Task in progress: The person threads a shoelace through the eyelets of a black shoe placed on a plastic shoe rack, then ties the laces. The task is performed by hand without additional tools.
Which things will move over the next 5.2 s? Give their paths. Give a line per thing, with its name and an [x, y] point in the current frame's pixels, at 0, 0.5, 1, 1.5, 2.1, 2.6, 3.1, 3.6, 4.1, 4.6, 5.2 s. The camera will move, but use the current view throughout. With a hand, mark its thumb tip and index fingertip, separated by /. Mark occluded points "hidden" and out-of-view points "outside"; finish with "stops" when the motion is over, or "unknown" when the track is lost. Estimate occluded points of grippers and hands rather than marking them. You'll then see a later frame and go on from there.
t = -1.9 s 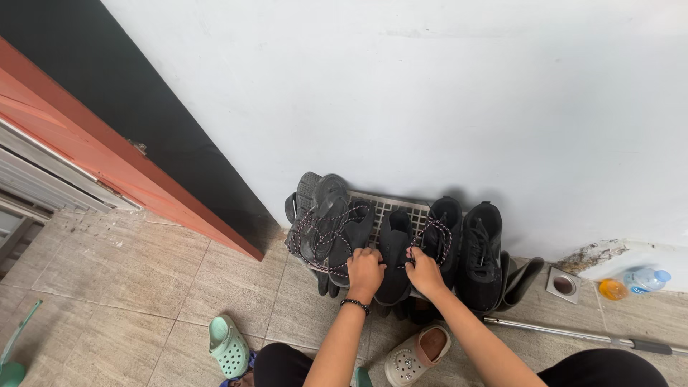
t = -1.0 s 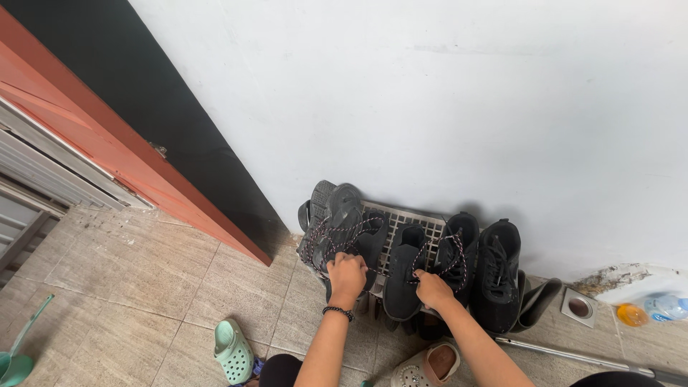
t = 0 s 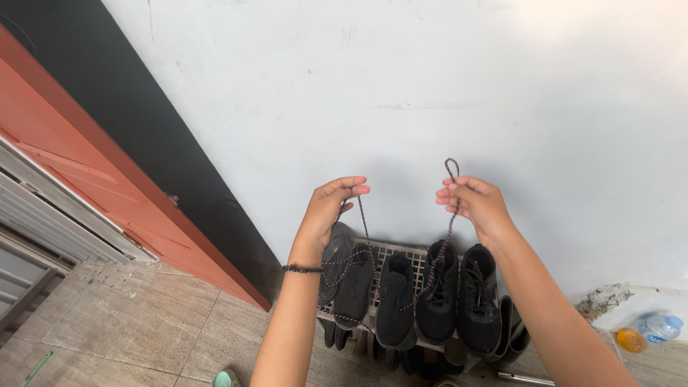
black and pink patterned shoelace: [435, 264] [427, 225] [422, 221] [429, 225] [421, 287] [422, 279] [411, 282] [413, 284] [420, 285] [431, 228] [414, 202]
black shoe: [396, 300] [396, 300] [396, 300] [396, 300] [396, 300] [398, 288] [397, 283] [399, 289] stops
left hand: [349, 190]/[365, 181] [380, 136]/[384, 142] [395, 109]/[395, 107] [382, 123]/[383, 120] [339, 234]/[339, 223] [390, 300]/[382, 293] [383, 290]/[382, 293] [376, 286]/[376, 287] [366, 233]/[373, 233] [378, 174]/[382, 170] [388, 89]/[393, 85]
right hand: [453, 186]/[445, 184] [446, 132]/[437, 133] [433, 102]/[422, 109] [429, 124]/[420, 131] [432, 250]/[428, 251] [423, 288]/[419, 289] [412, 294]/[409, 295] [413, 296]/[410, 297] [429, 242]/[422, 242] [435, 164]/[427, 167] [420, 105]/[412, 110]

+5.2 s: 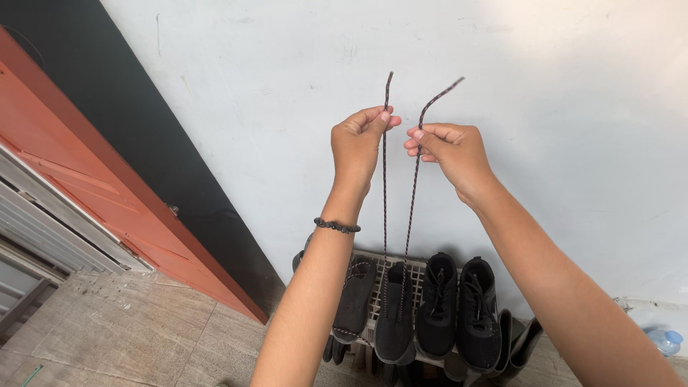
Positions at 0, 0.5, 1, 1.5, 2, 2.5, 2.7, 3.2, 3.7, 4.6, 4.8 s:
black and pink patterned shoelace: [410, 226] [403, 216] [402, 211] [401, 203] [398, 204] [400, 196] [400, 195] [407, 211] [412, 305] [401, 302] [400, 300]
left hand: [385, 113]/[390, 109] [385, 88]/[388, 86] [384, 74]/[388, 73] [383, 71]/[387, 70] [388, 70]/[393, 69] [395, 67]/[398, 66] [398, 66]/[403, 63] [385, 138]/[387, 136] [378, 310]/[372, 300] [380, 307]/[380, 308] [379, 308]/[378, 310]
right hand: [416, 130]/[408, 134] [399, 118]/[398, 125] [404, 94]/[398, 96] [398, 87]/[394, 89] [398, 82]/[394, 88] [401, 79]/[400, 82] [403, 78]/[402, 81] [412, 95]/[412, 100] [453, 230]/[451, 230] [404, 314]/[406, 314] [405, 313]/[408, 316]

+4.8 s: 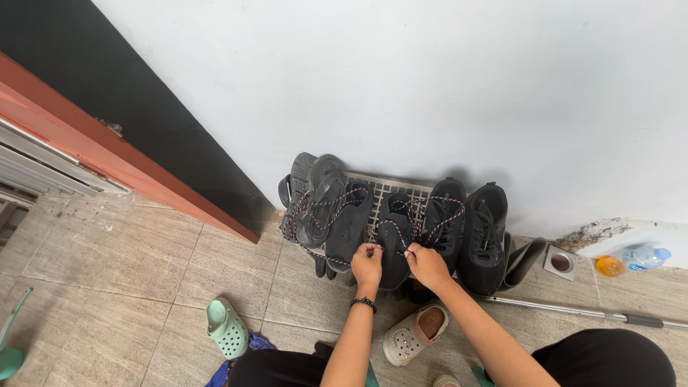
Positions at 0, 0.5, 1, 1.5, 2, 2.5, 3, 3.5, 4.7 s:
black and pink patterned shoelace: [402, 239] [414, 243] [417, 249] [417, 244] [416, 247] [412, 251] [441, 213] [445, 217] [420, 246]
left hand: [379, 247]/[377, 249] [396, 234]/[390, 218] [323, 163]/[293, 154] [393, 243]/[399, 214] [394, 240]/[392, 224] [387, 260]/[384, 234] [385, 254]/[382, 234] [385, 250]/[385, 229] [388, 250]/[374, 237]
right hand: [408, 253]/[410, 255] [433, 223]/[427, 224] [499, 169]/[499, 167] [414, 216]/[413, 223] [409, 206]/[407, 213] [401, 221]/[407, 228] [410, 255]/[410, 225] [403, 255]/[414, 223] [416, 239]/[406, 248]

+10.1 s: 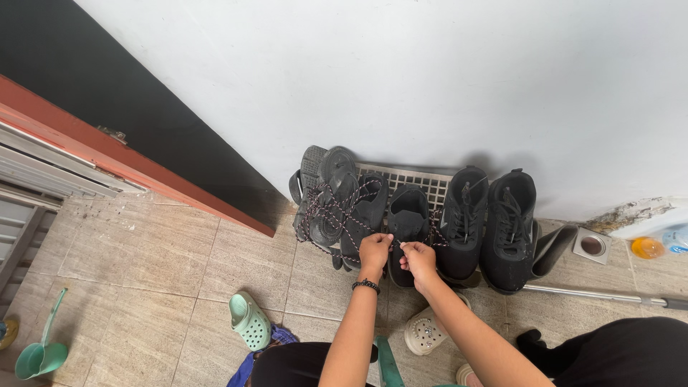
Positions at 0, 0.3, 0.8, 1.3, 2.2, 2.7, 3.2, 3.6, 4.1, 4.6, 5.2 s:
black and pink patterned shoelace: [433, 236] [432, 236] [437, 240] [435, 240] [432, 240] [432, 240] [432, 236] [433, 237] [437, 239] [407, 256] [409, 217]
right hand: [402, 244]/[401, 249] [400, 244]/[400, 251] [399, 239]/[400, 246] [399, 245]/[397, 247] [399, 244]/[395, 247] [398, 244]/[398, 244] [398, 246]/[400, 246] [396, 242]/[399, 242] [395, 240]/[397, 241] [399, 228]/[400, 230] [503, 48]/[497, 53]

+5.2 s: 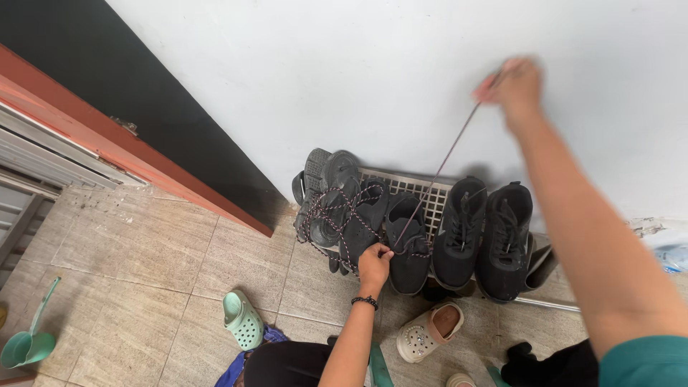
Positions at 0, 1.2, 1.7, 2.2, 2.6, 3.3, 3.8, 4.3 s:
black and pink patterned shoelace: [411, 220] [398, 238] [396, 232] [402, 236] stops
right hand: [511, 59]/[505, 64] [403, 227]/[403, 229] [406, 197]/[404, 199] [416, 238]/[419, 237] [405, 249]/[418, 251] [415, 246]/[420, 248] stops

